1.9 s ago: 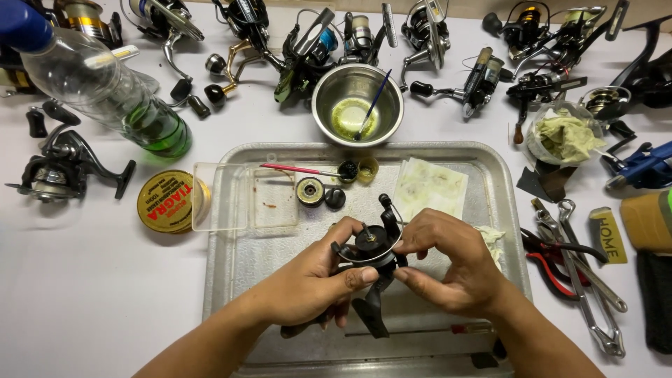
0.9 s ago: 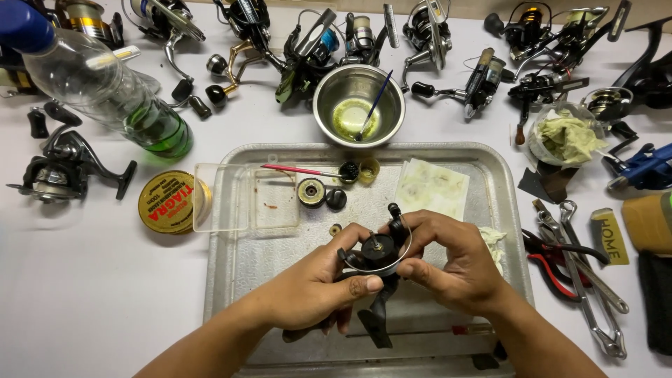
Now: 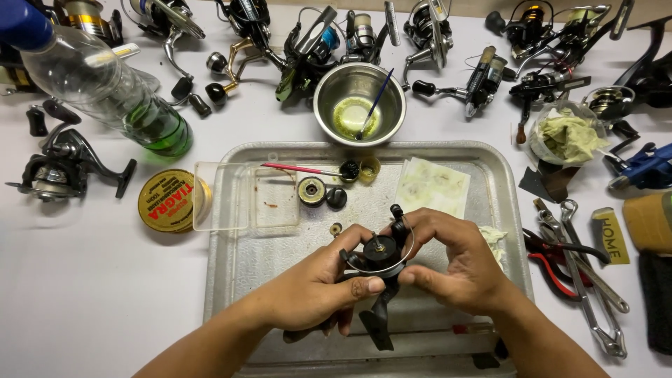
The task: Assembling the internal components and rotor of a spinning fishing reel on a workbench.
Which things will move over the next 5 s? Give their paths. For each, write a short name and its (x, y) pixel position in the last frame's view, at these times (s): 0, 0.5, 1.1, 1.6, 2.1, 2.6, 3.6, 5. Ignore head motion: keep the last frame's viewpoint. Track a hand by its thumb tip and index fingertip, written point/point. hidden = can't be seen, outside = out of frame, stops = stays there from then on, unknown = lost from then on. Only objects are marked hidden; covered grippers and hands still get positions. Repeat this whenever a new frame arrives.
black spinning reel without spool: (381, 266) (376, 261) (375, 261) (379, 263) (376, 261) (376, 263) (378, 263) (368, 246)
left hand: (383, 283)/(380, 261) (378, 278)/(374, 258) (378, 279)/(375, 257) (381, 281)/(375, 261) (378, 279)/(375, 255) (377, 280)/(373, 258) (379, 282)/(377, 261) (372, 265)/(367, 240)
right hand: (400, 274)/(405, 258) (408, 277)/(401, 251) (408, 278)/(401, 251) (402, 272)/(405, 256) (402, 272)/(403, 253) (405, 277)/(400, 254) (402, 269)/(403, 256) (393, 259)/(391, 244)

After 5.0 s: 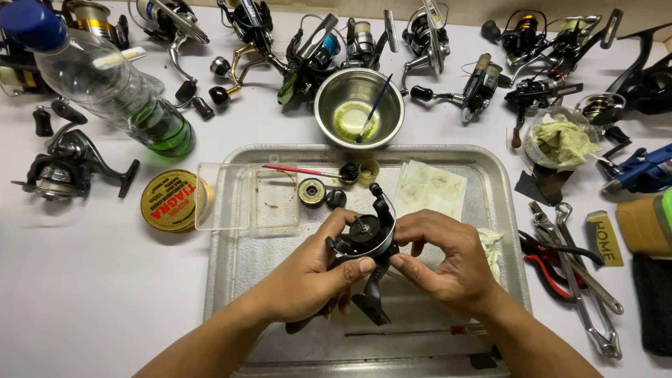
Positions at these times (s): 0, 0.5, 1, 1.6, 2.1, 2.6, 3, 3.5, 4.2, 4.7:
black spinning reel without spool: (368, 245) (367, 244) (367, 243) (369, 246) (368, 245) (367, 244) (367, 243) (364, 240) (363, 239) (349, 223)
left hand: (372, 263)/(367, 239) (371, 262)/(368, 239) (371, 262)/(368, 240) (374, 265)/(370, 242) (373, 263)/(366, 244) (372, 263)/(363, 243) (372, 264)/(365, 240) (368, 261)/(359, 244) (368, 259)/(359, 239) (355, 239)/(355, 221)
right hand: (392, 258)/(390, 243) (392, 256)/(394, 245) (393, 252)/(398, 249) (395, 251)/(403, 255) (391, 254)/(400, 254) (391, 257)/(394, 252) (390, 256)/(397, 251) (388, 257)/(389, 246) (396, 248)/(393, 246) (436, 175)/(439, 151)

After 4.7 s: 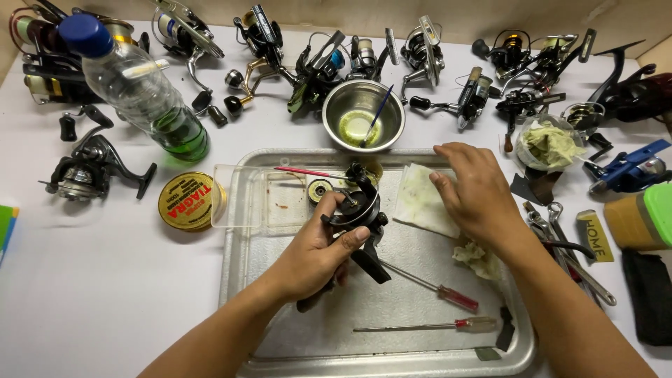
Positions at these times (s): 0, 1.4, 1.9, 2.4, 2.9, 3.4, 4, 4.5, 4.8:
black spinning reel without spool: (357, 215) (373, 231) (418, 193) (420, 232) (414, 232) (447, 211) (443, 218) (437, 228) (423, 232)
left hand: (364, 229)/(362, 214) (385, 247)/(375, 201) (374, 253)/(369, 244) (379, 267)/(370, 269) (339, 209)/(328, 210) (375, 264)/(369, 255) (382, 278)/(364, 287) (396, 301)/(372, 318) (379, 270)/(361, 277)
right hand: (435, 173)/(438, 152) (385, 297)/(381, 292) (424, 245)/(411, 251) (434, 271)/(431, 298) (449, 286)/(439, 308) (526, 243)/(490, 272) (523, 244)/(491, 275) (501, 263)/(480, 291) (441, 277)/(445, 308)

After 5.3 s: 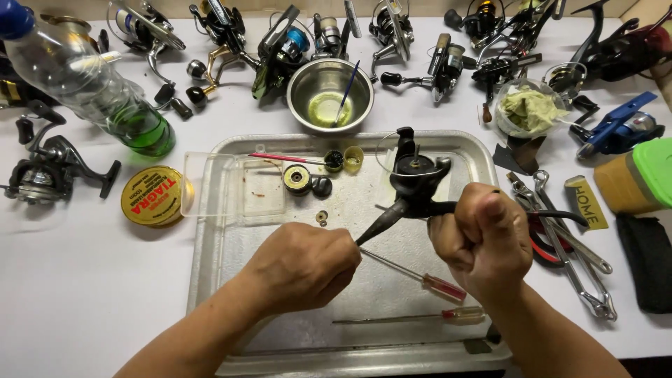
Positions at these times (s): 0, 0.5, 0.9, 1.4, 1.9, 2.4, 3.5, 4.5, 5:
black spinning reel without spool: (415, 182) (367, 212) (391, 186) (400, 188) (391, 194) (379, 195) (385, 194) (371, 220) (272, 172)
left hand: (348, 254)/(344, 265) (376, 291)/(347, 305) (326, 199)/(309, 193) (360, 284)/(349, 268) (353, 280)/(334, 296) (341, 242)/(326, 250) (371, 279)/(357, 280) (355, 258)/(366, 203) (285, 180)/(304, 167)
right hand: (493, 203)/(478, 239) (398, 231)/(406, 263) (434, 228)/(439, 256) (482, 195)/(470, 230) (472, 194)/(460, 231) (407, 239)/(416, 269) (423, 233)/(424, 265) (445, 250)/(445, 284) (385, 206)/(384, 197)

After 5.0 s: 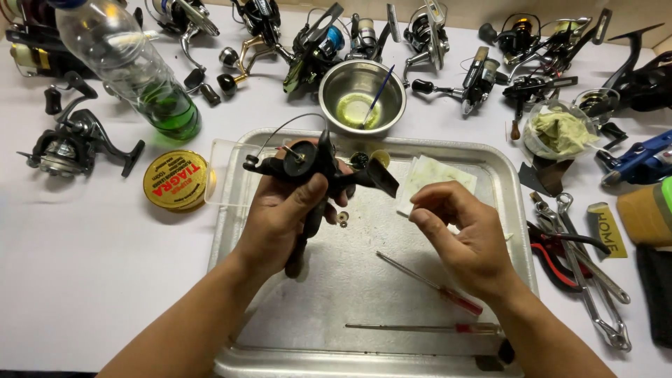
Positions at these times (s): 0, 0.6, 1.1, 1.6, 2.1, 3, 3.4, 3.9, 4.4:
black spinning reel without spool: (310, 170) (276, 153) (293, 161) (318, 175) (325, 180) (327, 183) (334, 186) (358, 210) (363, 224)
small tan and black washer: (343, 216) (334, 219) (359, 220) (380, 221) (380, 221) (379, 222) (399, 213) (434, 197) (389, 223)
left hand: (324, 181)/(340, 168) (295, 153)/(291, 135) (316, 168)/(299, 144) (341, 189)/(329, 158) (347, 194)/(335, 164) (351, 199)/(337, 165) (354, 201)/(342, 167) (373, 229)/(364, 192) (382, 246)/(373, 208)
right hand: (415, 215)/(413, 205) (350, 218)/(336, 214) (373, 219)/(372, 215) (390, 214)/(384, 204) (392, 209)/(390, 206) (386, 228)/(380, 222) (388, 230)/(394, 227) (446, 211)/(444, 195) (399, 231)/(394, 218)

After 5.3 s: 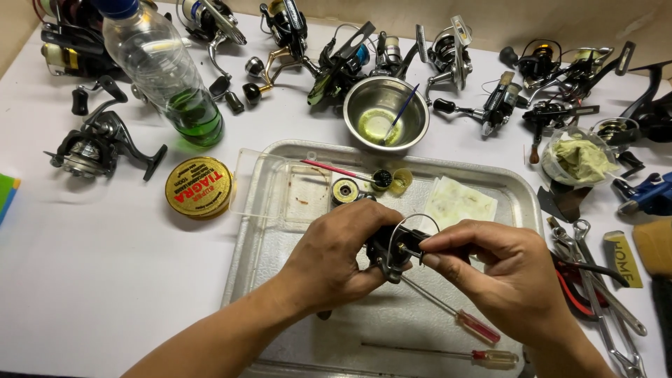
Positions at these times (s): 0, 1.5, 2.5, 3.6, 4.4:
black spinning reel without spool: (392, 249) (389, 245) (370, 216) (328, 194) (362, 208)
small tan and black washer: (419, 253) (415, 246) (377, 210) (329, 182) (366, 201)
left hand: (409, 262)/(401, 227) (408, 269)/(392, 231) (393, 234)/(378, 203) (354, 199)/(336, 174) (386, 220)/(374, 197)
right hand: (426, 260)/(424, 246) (416, 253)/(431, 240) (459, 218)/(470, 203) (366, 240)/(378, 249) (408, 263)/(396, 265)

